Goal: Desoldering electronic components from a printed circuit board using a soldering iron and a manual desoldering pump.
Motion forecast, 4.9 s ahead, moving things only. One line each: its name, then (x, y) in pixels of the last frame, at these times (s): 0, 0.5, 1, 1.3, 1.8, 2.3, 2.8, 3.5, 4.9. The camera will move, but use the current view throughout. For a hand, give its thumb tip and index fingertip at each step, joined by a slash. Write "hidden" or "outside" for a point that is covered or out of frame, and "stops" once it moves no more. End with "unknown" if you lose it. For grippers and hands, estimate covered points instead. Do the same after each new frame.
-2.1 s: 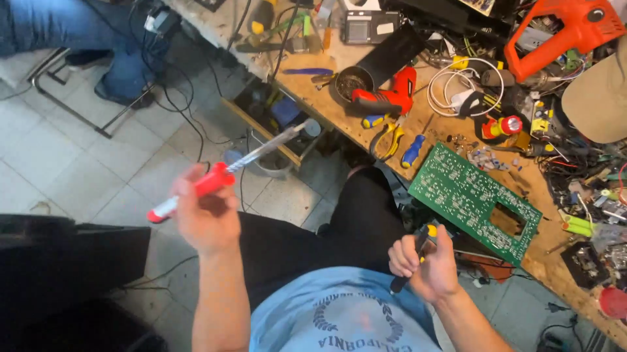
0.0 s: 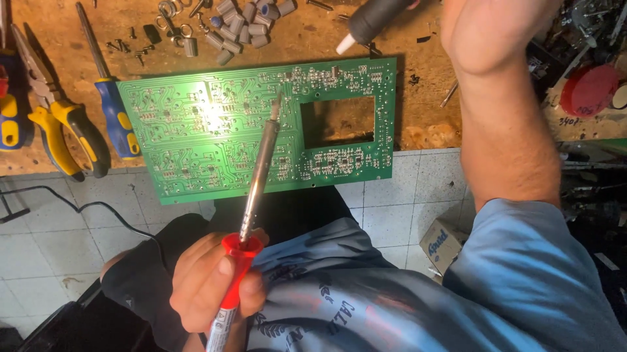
red-handled soldering iron: (241, 249) (230, 272) (279, 270) (275, 263) (178, 280) (117, 303) (221, 297) (309, 223) (278, 204)
black and yellow desoldering pump: hidden hidden (494, 89) (539, 149) (530, 133) (529, 135) (547, 140) (538, 107) (526, 98)
left hand: (252, 280)/(230, 258) (226, 289)/(224, 275) (278, 302)/(267, 269) (265, 294)/(254, 262) (151, 299)/(177, 268) (140, 312)/(185, 282) (236, 322)/(225, 299) (311, 243)/(297, 232) (267, 214)/(254, 203)

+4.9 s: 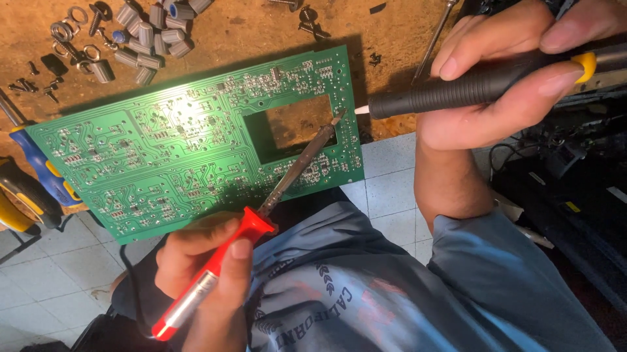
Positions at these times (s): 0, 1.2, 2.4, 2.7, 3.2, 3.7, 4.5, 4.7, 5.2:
red-handled soldering iron: (255, 225) (240, 217) (233, 239) (227, 239) (215, 254) (222, 251) (242, 222) (243, 219) (178, 157)
black and yellow desoldering pump: (505, 82) (508, 97) (585, 171) outside outside (623, 211) (603, 175) (590, 152) (554, 156)
left hand: (242, 239)/(229, 228) (224, 226)/(218, 223) (216, 259)/(208, 246) (207, 256)/(197, 249) (191, 271)/(188, 270) (202, 260)/(197, 266) (222, 234)/(215, 233) (222, 236)/(216, 231) (154, 147)/(144, 158)
right hand: (558, 63)/(450, 59) (565, 107)/(518, 54) outside outside outside outside/(603, 198) outside outside (584, 172)/(576, 129)

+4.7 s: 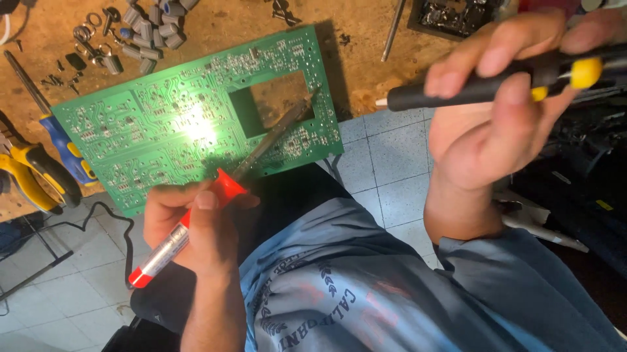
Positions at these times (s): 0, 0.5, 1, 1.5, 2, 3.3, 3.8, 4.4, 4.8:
red-handled soldering iron: (226, 187) (165, 127) (179, 125) (180, 126) (181, 131) (185, 136) (184, 128) (182, 124) (181, 123)
black and yellow desoldering pump: (509, 82) (472, 85) (446, 72) (441, 71) (440, 69) (443, 61) (442, 58) (438, 59) (429, 58)
left hand: (205, 197)/(204, 201) (144, 116)/(136, 126) (167, 115)/(159, 121) (169, 117)/(158, 127) (168, 123)/(155, 129) (167, 128)/(160, 129) (167, 120)/(158, 128) (164, 113)/(153, 128) (165, 113)/(152, 127)
right hand: (540, 83)/(559, 47) (492, 91)/(489, 60) (467, 88)/(458, 53) (454, 73)/(450, 53) (451, 69)/(439, 55) (454, 58)/(456, 41) (452, 61)/(453, 40) (454, 66)/(436, 40) (436, 65)/(426, 41)

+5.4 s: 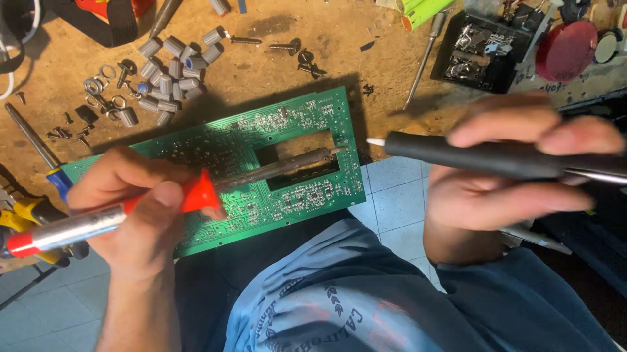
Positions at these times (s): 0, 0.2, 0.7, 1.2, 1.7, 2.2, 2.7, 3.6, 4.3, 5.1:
red-handled soldering iron: (199, 192) (204, 192) (198, 204) (188, 228) (198, 231) (200, 229) (215, 210) (222, 205) stops
black and yellow desoldering pump: (514, 160) (540, 153) (578, 181) (589, 169) (599, 200) (579, 178) (562, 186) (496, 132) (492, 129) (491, 127)
left hand: (181, 186)/(168, 191) (190, 183)/(178, 190) (178, 199)/(163, 206) (164, 227)/(157, 237) (175, 228)/(165, 243) (181, 223)/(167, 238) (194, 203)/(181, 221) (202, 201)/(192, 208) stops
right hand: (566, 201)/(500, 142) (620, 197)/(594, 142) outside/(614, 199) outside outside/(612, 200) outside outside/(587, 187) (530, 151)/(515, 108) (528, 146)/(512, 105) (529, 143)/(508, 104)

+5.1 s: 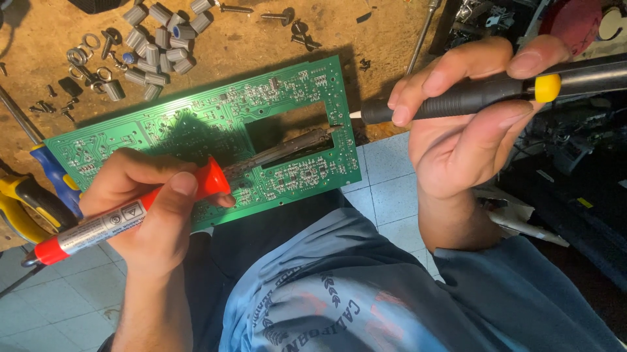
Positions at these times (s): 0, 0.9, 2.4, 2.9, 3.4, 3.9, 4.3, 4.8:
red-handled soldering iron: (210, 179) (215, 183) (213, 178) (197, 181) (186, 191) (176, 200) (169, 202) (169, 201)
black and yellow desoldering pump: (487, 94) (489, 95) (462, 73) (551, 147) (598, 148) (597, 175) (597, 165) (591, 171)
left hand: (190, 174)/(180, 187) (192, 180)/(182, 184) (194, 169)/(183, 184) (173, 175)/(161, 186) (163, 183)/(153, 198) (148, 197)/(141, 212) (145, 200)/(141, 212) (142, 196)/(136, 213)
right hand: (525, 107)/(504, 69) (519, 108)/(505, 73) (532, 86)/(464, 45) outside/(544, 169) outside/(606, 144) outside/(589, 171) outside/(608, 155) outside/(592, 162)

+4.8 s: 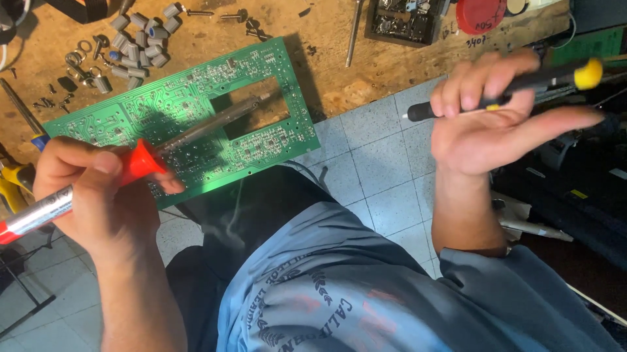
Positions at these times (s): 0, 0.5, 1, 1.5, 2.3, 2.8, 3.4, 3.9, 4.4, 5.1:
red-handled soldering iron: (140, 162) (139, 163) (141, 159) (168, 157) (175, 152) (176, 151) (176, 151) (163, 150) (176, 153) (178, 153)
black and yellow desoldering pump: (490, 95) (491, 89) (493, 99) (455, 73) (411, 62) (409, 30) (373, 10) (433, 35) (432, 37) (362, 16)
left hand: (115, 155)/(111, 172) (113, 157)/(110, 176) (119, 153)/(114, 166) (146, 152)/(137, 164) (152, 145)/(143, 156) (153, 142)/(144, 154) (154, 145)/(147, 151) (138, 144)/(130, 154) (150, 145)/(147, 152) (154, 144)/(149, 151)
right hand: (578, 127)/(492, 89) (542, 77)/(518, 59) (585, 120)/(485, 113) (487, 78)/(486, 50) (420, 78)/(438, 26) (464, 39)/(432, 0) (410, 17)/outside (506, 33)/(455, 48) (502, 26)/(447, 52) (403, 11)/(375, 17)

